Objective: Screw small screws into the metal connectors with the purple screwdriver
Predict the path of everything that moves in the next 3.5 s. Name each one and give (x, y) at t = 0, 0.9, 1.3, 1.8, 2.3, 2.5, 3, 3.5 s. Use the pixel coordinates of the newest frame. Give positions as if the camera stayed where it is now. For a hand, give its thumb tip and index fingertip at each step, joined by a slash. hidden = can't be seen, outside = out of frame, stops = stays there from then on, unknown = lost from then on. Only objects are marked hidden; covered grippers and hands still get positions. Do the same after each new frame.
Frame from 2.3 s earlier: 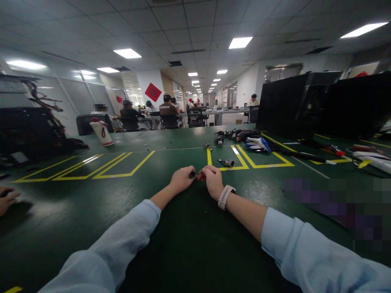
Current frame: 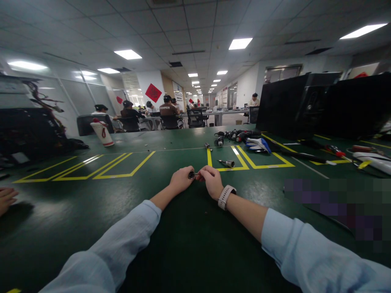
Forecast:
round metal connector: (191, 174) (192, 176) (193, 176) (193, 176) (193, 176) (192, 176) (187, 178) (193, 182)
purple screwdriver: (201, 175) (202, 176) (202, 176) (202, 176) (212, 172) stops
left hand: (196, 176)/(193, 175) (195, 176)/(194, 176) (195, 177)/(195, 175) (195, 176)/(194, 176) (194, 176)/(194, 176) (194, 176)/(193, 175) (194, 179)/(193, 178) (196, 185)/(197, 183)
right hand: (201, 171)/(198, 177) (203, 171)/(200, 177) (201, 172)/(199, 177) (203, 171)/(200, 177) (206, 172)/(204, 179) stops

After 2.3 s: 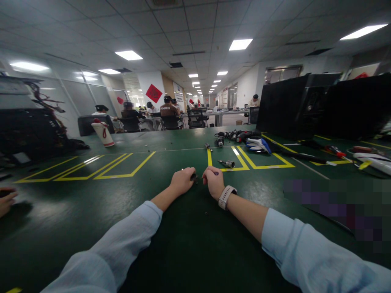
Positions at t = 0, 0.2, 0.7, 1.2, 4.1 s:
round metal connector: (193, 177) (192, 176) (188, 179) (193, 183) (181, 172)
left hand: (194, 177)/(194, 176) (194, 176)/(194, 176) (195, 179)/(194, 178) (197, 185)/(198, 184) (187, 173)/(184, 172)

